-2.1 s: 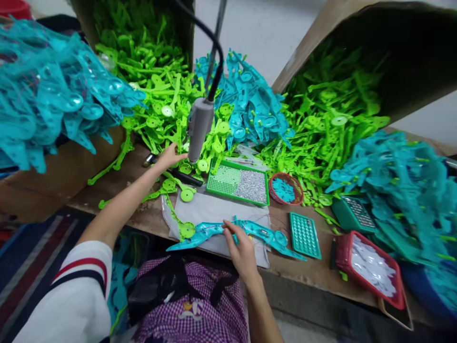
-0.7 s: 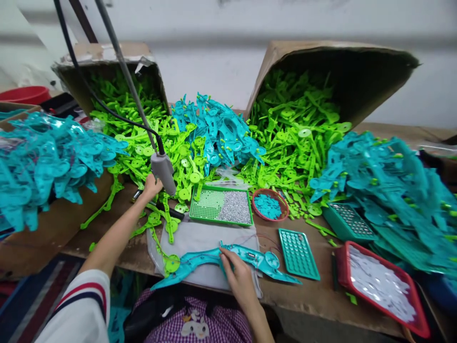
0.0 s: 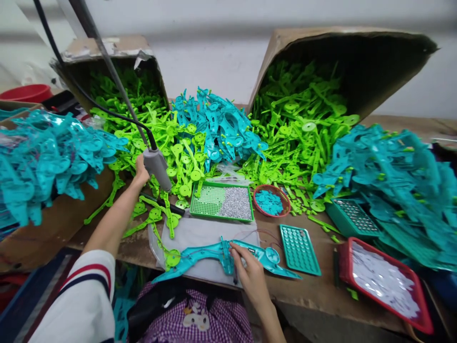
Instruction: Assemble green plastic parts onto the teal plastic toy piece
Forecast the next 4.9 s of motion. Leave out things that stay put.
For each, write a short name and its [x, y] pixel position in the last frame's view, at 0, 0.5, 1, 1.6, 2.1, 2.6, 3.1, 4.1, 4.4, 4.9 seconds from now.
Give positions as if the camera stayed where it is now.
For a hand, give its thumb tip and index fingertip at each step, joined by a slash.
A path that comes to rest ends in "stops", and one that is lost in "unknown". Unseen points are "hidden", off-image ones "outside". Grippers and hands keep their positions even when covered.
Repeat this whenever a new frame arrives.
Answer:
gray corded electric screwdriver: [162, 167] [161, 165] [159, 167] [127, 172] stops
green plastic arm cover with round hub: hidden hidden hidden hidden hidden [140, 189] [179, 238] [170, 245] [163, 253] [158, 250]
small bunch of green plastic arms: [148, 220] [148, 220] [148, 220] [148, 220] [148, 220] [148, 220] [120, 228] [107, 210] stops
right hand: [232, 252]/[226, 243] [230, 250]/[224, 242] [214, 253]/[210, 247] [205, 252]/[202, 245] [205, 258]/[201, 250] [160, 219]/[159, 214] [181, 246]/[183, 240] [178, 256]/[181, 251] [172, 263]/[174, 258] [162, 253]/[164, 253]

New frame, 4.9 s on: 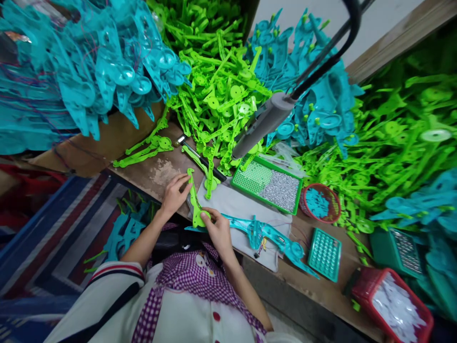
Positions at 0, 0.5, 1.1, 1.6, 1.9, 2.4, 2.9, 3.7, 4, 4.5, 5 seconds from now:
gray corded electric screwdriver: [265, 123] [265, 123] [265, 123] [265, 123] [265, 123] [265, 123] [300, 144] [284, 147] [299, 147] [207, 137] [190, 138]
right hand: [201, 212]/[198, 210] [197, 220]/[199, 205] [204, 225]/[196, 215] [203, 230]/[200, 215] [201, 233]/[200, 214] [235, 162]/[252, 136] [269, 144]/[272, 134] [268, 145]/[256, 144] [289, 145]/[271, 140] [191, 142]/[190, 153] [179, 146]/[187, 158]

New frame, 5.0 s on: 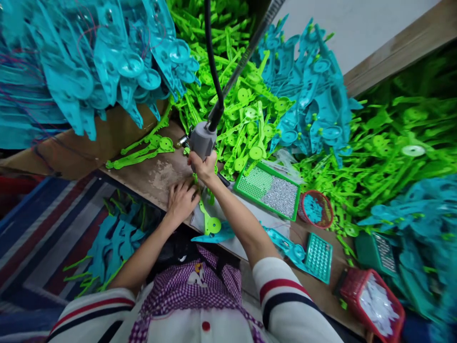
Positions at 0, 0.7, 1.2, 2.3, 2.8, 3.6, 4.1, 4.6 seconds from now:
teal plastic toy bow body: [231, 232] [231, 232] [231, 232] [231, 232] [231, 232] [261, 239] [265, 225] [267, 226]
gray corded electric screwdriver: [202, 143] [313, 166] [307, 162] [273, 186] [227, 181] [315, 174] [307, 167] [342, 179]
green plastic arm cover with round hub: [206, 214] [206, 214] [206, 214] [206, 214] [206, 214] [206, 206] [202, 202] [194, 203]
left hand: [196, 192]/[199, 187] [200, 200]/[200, 190] [206, 244]/[218, 228] [203, 232]/[215, 221] [202, 230]/[214, 222] [208, 229]/[214, 206] [212, 221]/[211, 211] [213, 217]/[208, 212]
right hand: [186, 149]/[192, 162] [295, 159]/[276, 155] [286, 159]/[268, 158] [238, 182]/[219, 175] [197, 183]/[198, 187] [289, 166]/[272, 164] [284, 162]/[267, 162] [315, 178]/[285, 160]

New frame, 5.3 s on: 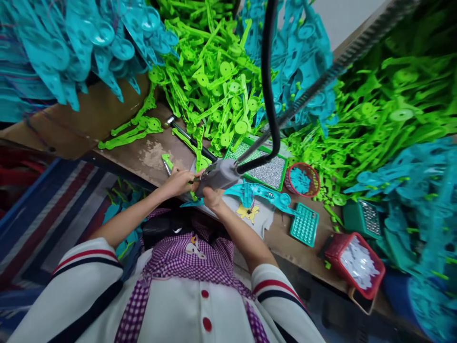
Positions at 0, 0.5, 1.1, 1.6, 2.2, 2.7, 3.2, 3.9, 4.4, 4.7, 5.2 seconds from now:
teal plastic toy bow body: [246, 192] [246, 192] [246, 192] [230, 195] [255, 204] [299, 217] stops
gray corded electric screwdriver: [218, 175] [231, 159] [244, 141] [268, 62] stops
green plastic arm cover with round hub: [174, 170] [174, 170] [176, 177] [177, 169] [203, 168] [218, 178] stops
green plastic arm base with round hub: hidden hidden hidden hidden hidden hidden hidden [275, 211] [264, 213] [265, 213] [269, 211]
thin red and black wire: hidden hidden hidden [253, 191] [274, 196] [297, 219] [257, 198] [243, 190] [232, 188] stops
left hand: [193, 185]/[193, 188] [196, 186]/[193, 191] [189, 180]/[184, 181] [188, 174]/[183, 175] [213, 189]/[217, 182] [294, 223]/[296, 224] [262, 206]/[259, 206] [256, 206]/[256, 207] [239, 202]/[238, 203] stops

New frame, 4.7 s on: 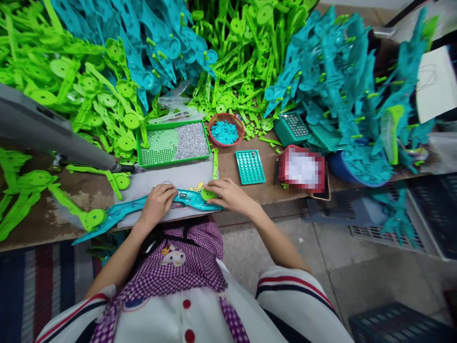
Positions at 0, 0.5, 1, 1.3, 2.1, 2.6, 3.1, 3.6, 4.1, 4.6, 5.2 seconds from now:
thin red and black wire: [166, 183] [165, 183] [164, 184] [166, 185] [194, 182] [222, 180] [225, 178] [211, 179] [222, 186] [220, 187] [218, 187]
left hand: [176, 193]/[179, 193] [176, 193]/[179, 193] [169, 190]/[172, 190] [154, 183]/[156, 178] [174, 182]/[176, 178] [210, 186]/[214, 182] [210, 184]/[210, 182] [183, 172]/[185, 170] [221, 187]/[228, 185] [217, 188]/[220, 187] [218, 185]/[216, 189]
right hand: [206, 202]/[201, 188] [204, 201]/[201, 187] [198, 204]/[195, 186] [169, 193]/[165, 188] [209, 172]/[210, 179] [234, 172]/[234, 180] [244, 170]/[243, 177] [239, 175]/[238, 181] [226, 185]/[224, 189] [224, 185]/[223, 190] [221, 189]/[220, 188]

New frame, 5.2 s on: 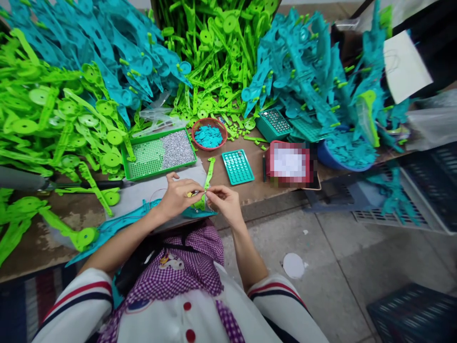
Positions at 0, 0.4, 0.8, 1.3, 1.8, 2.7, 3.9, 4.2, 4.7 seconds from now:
thin red and black wire: [204, 191] [205, 191] [165, 191] [174, 184] [171, 184] [164, 188] [166, 189] [166, 191] [161, 192]
left hand: [203, 190]/[203, 194] [203, 191]/[204, 194] [208, 188]/[208, 168] [208, 196]/[209, 180] [208, 196]/[207, 182] [209, 184]/[207, 178] [202, 186]/[205, 179] [210, 185]/[214, 185] [201, 189]/[204, 188]
right hand: [205, 193]/[206, 192] [207, 193]/[206, 193] [215, 168]/[212, 170] [213, 171]/[212, 175] [213, 170]/[212, 174] stops

